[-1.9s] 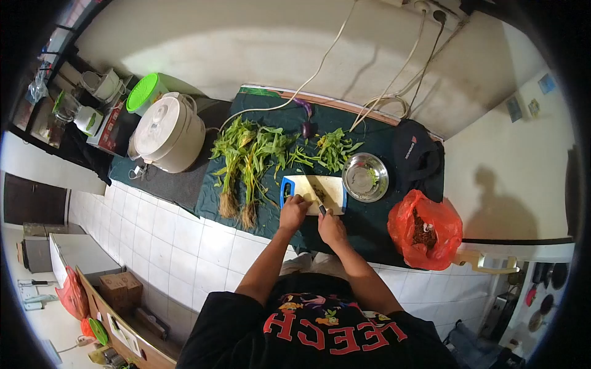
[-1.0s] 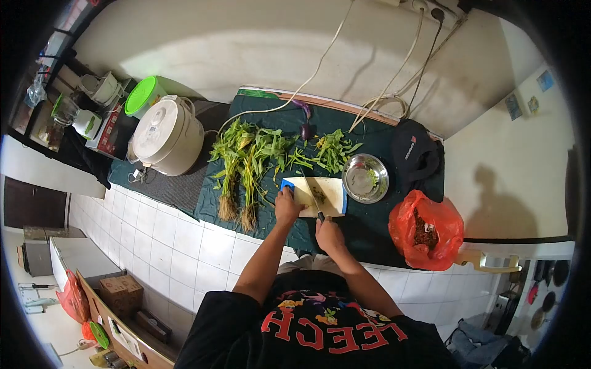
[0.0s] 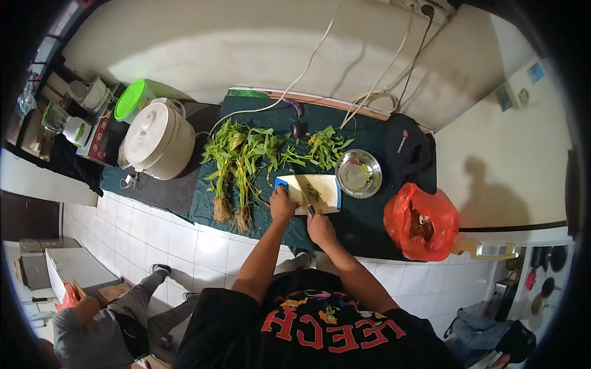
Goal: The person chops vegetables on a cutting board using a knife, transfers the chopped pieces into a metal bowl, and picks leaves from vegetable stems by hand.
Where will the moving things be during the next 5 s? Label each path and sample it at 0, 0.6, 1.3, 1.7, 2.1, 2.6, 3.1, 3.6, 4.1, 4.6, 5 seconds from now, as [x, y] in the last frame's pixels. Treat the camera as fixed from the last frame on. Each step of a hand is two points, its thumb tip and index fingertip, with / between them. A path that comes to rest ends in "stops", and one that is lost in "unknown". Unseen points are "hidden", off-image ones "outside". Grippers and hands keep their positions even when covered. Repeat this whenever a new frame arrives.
kitchen knife with dark handle: [305, 196] [304, 199] [300, 202] [314, 199] [321, 200] [324, 204] [334, 220] [339, 216] [343, 217] [334, 196] [330, 189]
small green leafy sprig: hidden hidden hidden hidden hidden hidden hidden hidden [313, 154] [305, 181] [305, 203]
left hand: [300, 205]/[284, 191] [299, 205]/[285, 192] [296, 204]/[285, 192] [296, 203]/[289, 196] [295, 186]/[304, 180] [317, 164]/[321, 161] [340, 168]/[336, 169] [337, 153]/[333, 152] [316, 154]/[314, 155] [298, 176]/[300, 176] [299, 197]/[304, 196]
right hand: [309, 214]/[316, 218] [312, 218]/[318, 222] [302, 222]/[310, 225] [316, 220]/[323, 225] [324, 226]/[332, 232] [327, 229]/[334, 234] [336, 246]/[345, 249] [343, 243]/[350, 246] [343, 241]/[351, 243] [336, 226]/[343, 220] [324, 200]/[315, 198]

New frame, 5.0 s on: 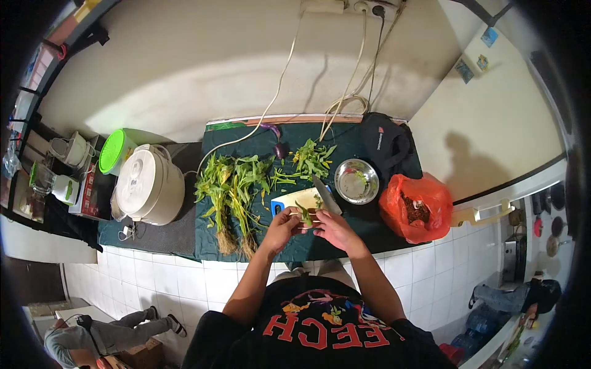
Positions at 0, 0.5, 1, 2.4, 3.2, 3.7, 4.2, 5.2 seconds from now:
small green leafy sprig: [306, 217] [319, 220] [313, 218] [315, 223] [314, 235] [317, 229] stops
left hand: [299, 213]/[302, 211] [301, 226]/[304, 225] [309, 224]/[308, 216] [310, 221]/[310, 214] [310, 235]/[315, 228] [311, 239]/[311, 229] [311, 233]/[308, 220] [310, 236]/[310, 226]
right hand: [322, 210]/[313, 210] [320, 218]/[321, 212] [322, 208]/[319, 208] [328, 230]/[321, 217] [323, 232]/[322, 227] [326, 232]/[327, 226] [327, 231]/[334, 230] [322, 236]/[323, 228]

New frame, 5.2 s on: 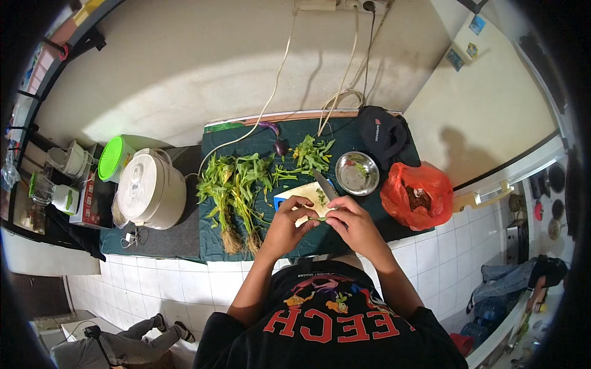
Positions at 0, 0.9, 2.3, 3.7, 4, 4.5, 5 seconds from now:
kitchen knife with dark handle: [329, 190] [332, 194] [325, 210] [321, 208] [320, 211] [318, 208] [315, 201]
small green leafy sprig: [321, 219] [317, 221] [313, 201] [312, 201] stops
left hand: [317, 226]/[316, 215] [315, 224]/[315, 220] [314, 207]/[314, 203] [312, 205]/[311, 203] stops
right hand: [330, 223]/[329, 216] [337, 221]/[340, 213] [332, 234]/[338, 238] [326, 229]/[333, 233] [324, 232]/[331, 234] [323, 227]/[329, 231] [321, 221]/[328, 224]

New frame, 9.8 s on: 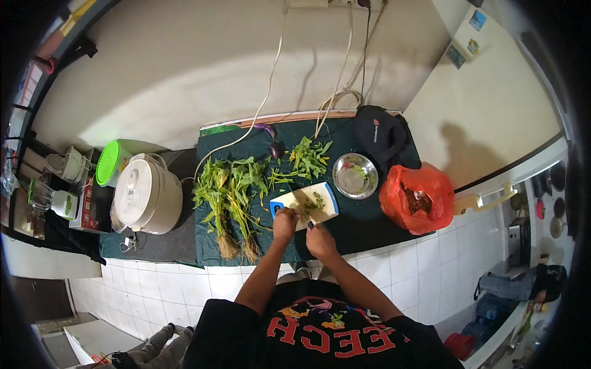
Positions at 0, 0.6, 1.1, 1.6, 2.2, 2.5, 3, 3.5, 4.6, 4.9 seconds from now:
kitchen knife with dark handle: [302, 208] [299, 209] [296, 210] [296, 213] [295, 209] [294, 209] [294, 212] [292, 211] [313, 215] [321, 210]
left hand: [299, 217]/[297, 215] [292, 219]/[291, 212] [293, 219]/[286, 207] [293, 218]/[285, 208] [292, 219]/[284, 204] [291, 220]/[283, 205] [291, 220]/[288, 218] [291, 221]/[289, 219] [280, 211]/[280, 207] [289, 191]/[287, 190]
right hand: [308, 230]/[316, 230] [306, 230]/[315, 231] [304, 230]/[312, 231] [306, 233]/[313, 234] [301, 231]/[309, 231] [302, 229]/[309, 232] [302, 234]/[309, 237] [300, 232]/[308, 234] [323, 238]/[331, 239] [331, 233]/[339, 233]

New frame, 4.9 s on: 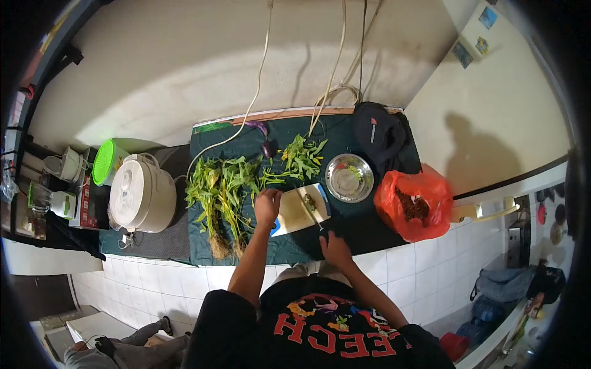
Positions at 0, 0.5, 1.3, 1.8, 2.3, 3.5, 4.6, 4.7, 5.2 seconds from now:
kitchen knife with dark handle: [311, 214] [320, 214] [315, 220] [311, 218] [310, 222] [282, 228] stops
broad green leaf with stem: hidden hidden hidden hidden [289, 166] [310, 211] [290, 223] [291, 224] [299, 217]
left hand: [279, 193]/[278, 193] [292, 161]/[286, 152] [289, 168]/[284, 153] [297, 162]/[282, 152] [291, 167]/[289, 160] [313, 220]/[307, 210] [291, 225]/[291, 218] [292, 225]/[292, 219] [300, 228]/[300, 224]
right hand: [321, 238]/[329, 237] [330, 243]/[336, 240] [327, 245]/[334, 240] [323, 246]/[330, 245] [322, 248]/[329, 244] [313, 206]/[312, 205] [305, 249]/[302, 236] [305, 250]/[303, 236] [305, 243]/[308, 237]

